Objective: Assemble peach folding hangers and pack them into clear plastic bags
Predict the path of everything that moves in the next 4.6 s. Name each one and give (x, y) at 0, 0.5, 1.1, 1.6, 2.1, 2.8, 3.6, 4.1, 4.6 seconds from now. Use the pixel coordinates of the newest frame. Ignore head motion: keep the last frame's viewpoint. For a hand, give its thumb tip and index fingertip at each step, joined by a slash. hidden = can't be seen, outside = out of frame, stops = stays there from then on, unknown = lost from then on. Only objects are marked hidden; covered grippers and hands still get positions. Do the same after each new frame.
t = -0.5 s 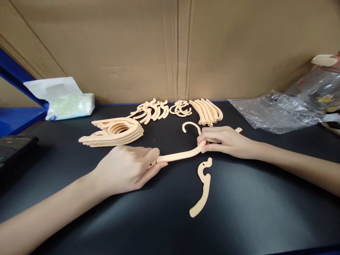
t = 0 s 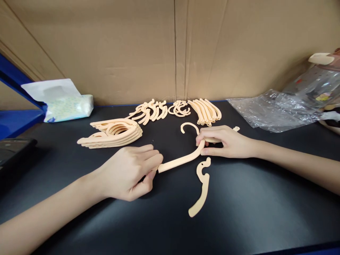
peach folding hanger: (195, 154) (196, 152) (196, 150) (195, 149) (197, 153) (195, 159) (179, 156) (171, 152) (182, 151)
left hand: (153, 167)/(150, 178) (155, 156)/(169, 159) (165, 164)/(172, 152) (161, 153)/(170, 146) (159, 150)/(169, 146) (181, 142)/(176, 136) (177, 141)/(178, 129) (176, 135)/(179, 135) (188, 152)/(191, 149)
right hand: (199, 154)/(201, 149) (197, 153)/(194, 139) (197, 153)/(193, 141) (199, 153)/(202, 151) (202, 158)/(202, 151) (199, 171)/(210, 165) (197, 165)/(194, 152) (198, 154)/(193, 153) (201, 181)/(207, 169)

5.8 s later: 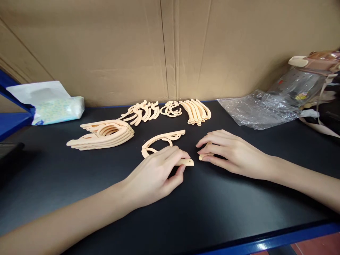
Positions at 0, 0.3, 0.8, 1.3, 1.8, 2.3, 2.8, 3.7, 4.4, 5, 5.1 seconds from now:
peach folding hanger: (157, 145) (156, 146) (158, 146) (157, 145) (159, 146) (159, 144) (161, 145) (169, 159) (170, 163) (171, 159) (171, 159)
short notched peach hanger piece: (205, 157) (210, 160) (213, 160) (206, 167) (213, 170) (209, 171) (204, 175) (188, 159) (183, 169) (189, 165) (190, 164)
left hand: (180, 165)/(189, 163) (187, 169)/(191, 168) (187, 170)/(189, 168) (187, 166)/(191, 163) (189, 173)/(193, 168) (193, 173)/(180, 173) (197, 179)/(178, 180) (172, 145)/(171, 134) (178, 151)/(170, 135) (170, 148)/(173, 135) (167, 142)/(172, 135)
right hand: (204, 159)/(200, 159) (203, 163)/(201, 166) (201, 169)/(208, 167) (204, 182)/(206, 172) (203, 184)/(208, 180) (206, 179)/(212, 181) (206, 184)/(218, 191) (213, 176)/(198, 188) (213, 189)/(202, 198) (204, 177)/(201, 173) (204, 176)/(198, 172)

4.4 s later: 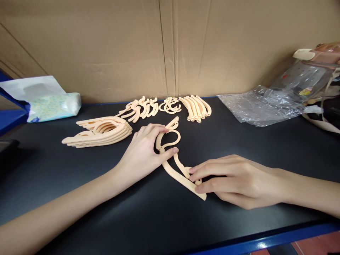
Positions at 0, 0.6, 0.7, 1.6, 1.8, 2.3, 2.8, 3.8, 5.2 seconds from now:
peach folding hanger: (169, 161) (170, 157) (170, 157) (193, 165) (196, 163) (194, 165) (188, 159) (191, 159) (159, 131)
short notched peach hanger piece: (182, 167) (188, 163) (189, 162) hidden hidden hidden hidden hidden hidden
left hand: (177, 149)/(169, 132) (169, 146)/(171, 132) (165, 140)/(170, 132) (174, 152)/(181, 156) (179, 164)/(188, 166) (188, 177)/(189, 146) (184, 174)/(191, 143) (184, 174)/(192, 147) (156, 145)/(153, 120)
right hand: (212, 188)/(201, 196) (203, 175)/(200, 171) (204, 174)/(197, 170) (207, 146)/(196, 146) (205, 148)/(193, 143) (200, 183)/(190, 150) (208, 167)/(192, 157) (201, 182)/(189, 160) (202, 169)/(196, 142)

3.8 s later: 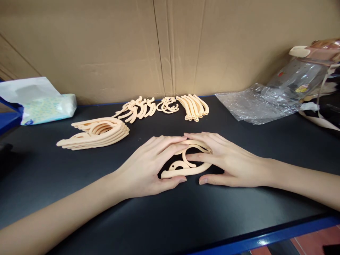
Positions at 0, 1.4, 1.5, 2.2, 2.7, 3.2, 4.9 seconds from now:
peach folding hanger: (189, 159) (156, 132) (124, 118) (92, 124) (95, 126) stops
left hand: (183, 174)/(190, 146) (153, 145)/(149, 120) (127, 130)/(117, 106) (84, 134)/(88, 114) (89, 134)/(91, 115) (89, 135)/(93, 112) (80, 143)/(87, 114)
right hand: (199, 182)/(187, 160) (200, 169)/(193, 141) (199, 167)/(190, 144) (199, 167)/(187, 146) stops

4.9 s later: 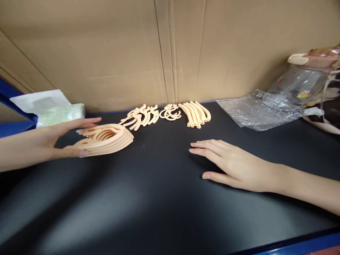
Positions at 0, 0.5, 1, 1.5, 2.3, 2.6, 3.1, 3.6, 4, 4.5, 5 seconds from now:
short notched peach hanger piece: hidden (156, 114) (156, 114) (156, 114) (159, 116) (158, 115) (157, 118) (158, 120) (162, 131) (180, 151) (180, 156)
short notched peach hanger piece: hidden (147, 117) (147, 117) (149, 116) (151, 114) (151, 115) (151, 116) (154, 120) (159, 129) (166, 141) (163, 156)
left hand: (89, 151)/(96, 122) (154, 165)/(161, 137) (175, 157)/(171, 137) (170, 131)/(163, 118) (167, 131)/(162, 125) (167, 132)/(164, 123) (168, 131)/(161, 127) (169, 132)/(164, 130) (169, 129)/(166, 125) (177, 134)/(176, 135) (174, 133)/(182, 134)
right hand: (203, 175)/(190, 153) (203, 175)/(190, 152) (194, 173)/(186, 144) (180, 162)/(178, 135) (182, 162)/(178, 136) unknown

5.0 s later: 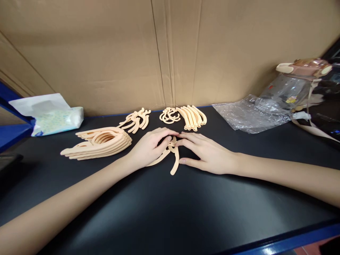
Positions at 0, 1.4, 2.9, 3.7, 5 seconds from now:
short notched peach hanger piece: (176, 158) (176, 177) stops
short notched peach hanger piece: (161, 158) (151, 177) stops
peach hanger hook: hidden (174, 115) (181, 164) (166, 178) (166, 178)
long curved peach hanger arm: (202, 115) (202, 115) (202, 115) (204, 115) (185, 162)
left hand: (171, 136)/(179, 137) (170, 138)/(171, 130) (172, 154)/(179, 148) (171, 152)/(178, 148) (166, 143)/(172, 150)
right hand: (180, 162)/(174, 146) (175, 118)/(177, 119) (188, 167)/(188, 165) (206, 117)/(204, 119) (198, 113)/(205, 118)

